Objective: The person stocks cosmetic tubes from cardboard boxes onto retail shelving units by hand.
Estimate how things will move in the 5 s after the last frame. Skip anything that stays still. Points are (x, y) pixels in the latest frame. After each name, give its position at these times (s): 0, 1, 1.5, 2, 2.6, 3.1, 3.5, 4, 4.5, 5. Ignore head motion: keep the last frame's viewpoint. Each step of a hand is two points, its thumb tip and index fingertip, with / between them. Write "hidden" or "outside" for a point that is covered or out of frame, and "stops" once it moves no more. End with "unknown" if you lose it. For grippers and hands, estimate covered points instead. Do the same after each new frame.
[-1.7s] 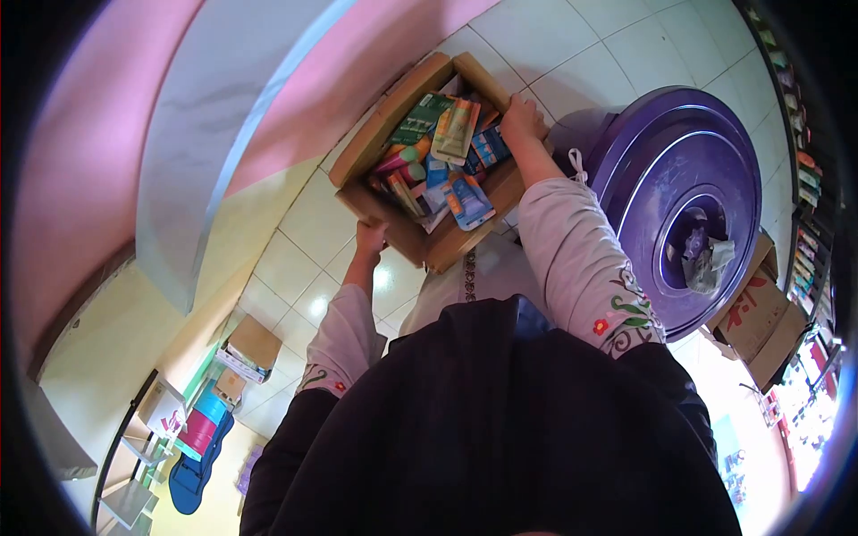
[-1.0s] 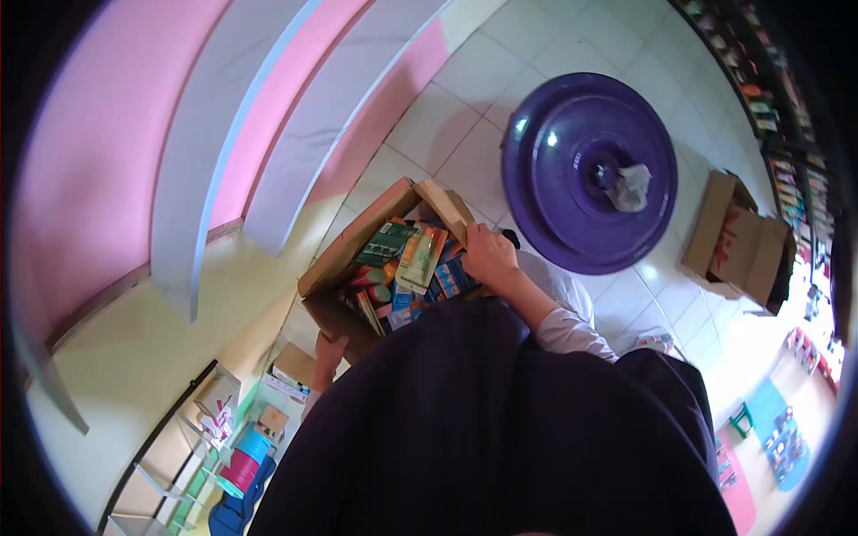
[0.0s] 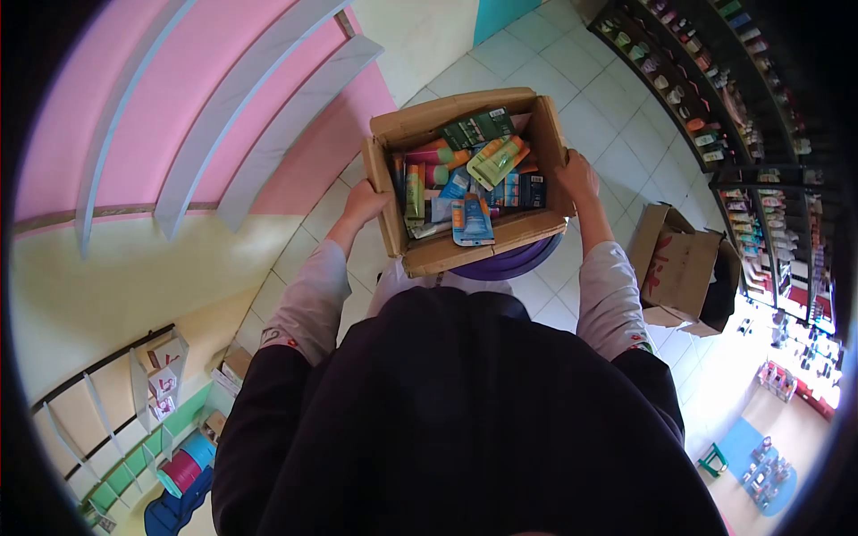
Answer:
green and orange tube pack: (477, 129) (482, 142) (347, 182) (236, 228) (235, 165) (218, 201) (217, 203) stops
left hand: (389, 194)/(383, 188) (395, 197)/(391, 188) (358, 202)/(351, 180) (248, 242)/(238, 231) (238, 171)/(230, 167) (222, 205)/(214, 202) (222, 209)/(215, 205) (223, 213)/(217, 208) (229, 224)/(211, 217) (260, 257)/(240, 251)
right hand: (560, 166)/(567, 155) (495, 157)/(496, 150) (429, 203)/(429, 201) (329, 216)/(318, 198) (357, 229)/(356, 217) (364, 225)/(362, 212) (351, 229)/(350, 216) (349, 231)/(348, 218) (375, 226)/(377, 216) (491, 185)/(508, 174)

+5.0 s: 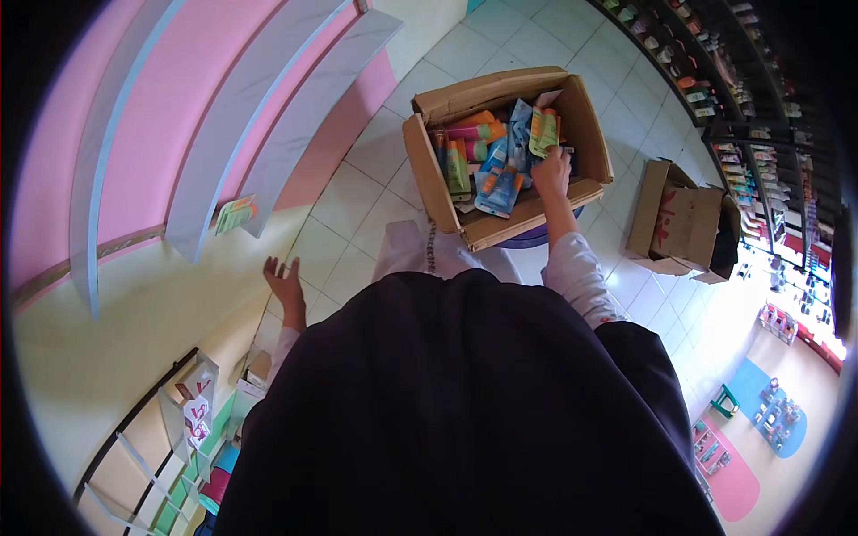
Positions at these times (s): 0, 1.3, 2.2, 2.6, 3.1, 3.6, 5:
green and orange tube pack: (543, 131) (333, 192) (252, 172) (251, 172) (253, 162) stops
green and orange tube pack: (457, 167) (457, 167) (457, 167) (457, 167) (457, 167) (457, 167) (269, 229)
left hand: (296, 259)/(270, 256) (354, 227)/(335, 202) (289, 280)/(269, 271) (289, 278)/(268, 269) (280, 223)/(258, 205) (345, 230)/(329, 204) (265, 251)/(250, 244)
right hand: (537, 160)/(551, 148) (342, 209)/(345, 156) (252, 183)/(256, 150) (261, 185)/(257, 149) (337, 208)/(335, 183) (475, 159)/(483, 157) (273, 184)/(275, 134)

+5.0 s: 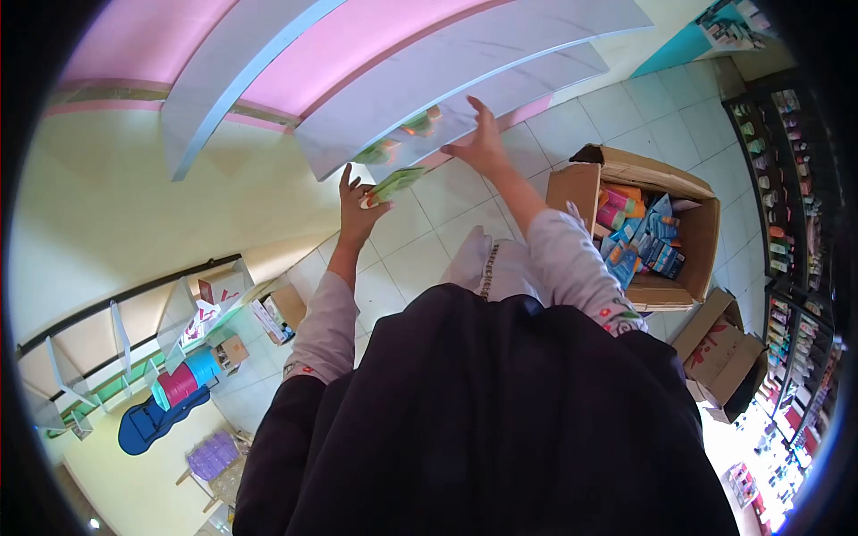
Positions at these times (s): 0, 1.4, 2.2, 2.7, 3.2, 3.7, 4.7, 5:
green and orange tube pack: (394, 184) (391, 164) (409, 145) (408, 137) stops
blue and orange tube pack: hidden hidden hidden hidden hidden hidden (660, 200) (536, 83)
left hand: (393, 205)/(379, 190) (388, 177)/(377, 165) (414, 218)/(388, 190) (410, 242)/(384, 214) (416, 236)/(409, 226) (509, 230)/(509, 222) (642, 217)/(633, 189) (529, 102)/(517, 82)
right hand: (445, 148)/(473, 102) (416, 197)/(434, 174) (412, 163)/(426, 143) (411, 154)/(423, 132) (458, 168)/(465, 164) (600, 197)/(612, 199) (639, 263)/(648, 240) (651, 256)/(654, 238)

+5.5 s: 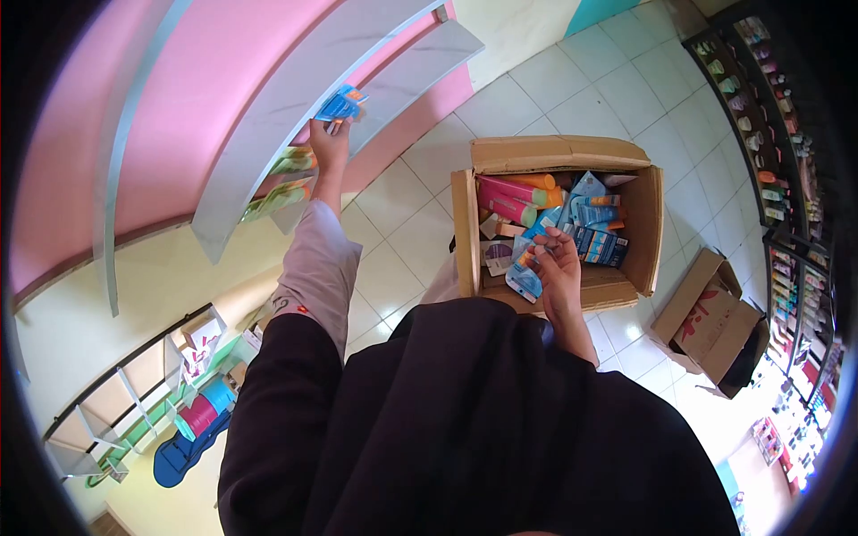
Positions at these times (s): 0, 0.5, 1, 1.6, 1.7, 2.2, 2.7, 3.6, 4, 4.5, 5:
blue and orange tube pack: (595, 210) (595, 210) (595, 210) (589, 208) (590, 208) (549, 239) (442, 148) (370, 80) stops
blue and orange tube pack: (526, 276) (526, 276) (526, 276) (526, 276) (526, 276) (526, 276) hidden hidden hidden (531, 272) (548, 215)
left hand: (350, 119)/(335, 109) (345, 126)/(329, 116) (349, 135)/(328, 121) (453, 232)/(432, 202) (456, 235)/(437, 205) (525, 262)/(530, 223) (410, 245)/(384, 207) (367, 268)/(346, 240) (373, 265)/(353, 236) (426, 265)/(409, 229) (432, 276)/(414, 240)
right hand: (539, 249)/(547, 231) (542, 247)/(550, 230) (572, 234)/(584, 220) (573, 224)/(607, 202) (573, 223)/(605, 202) (575, 244)/(551, 223) (432, 185)/(452, 152) (378, 102)/(388, 78) (420, 102)/(428, 92) (557, 242)/(547, 233) (547, 238)/(553, 202)

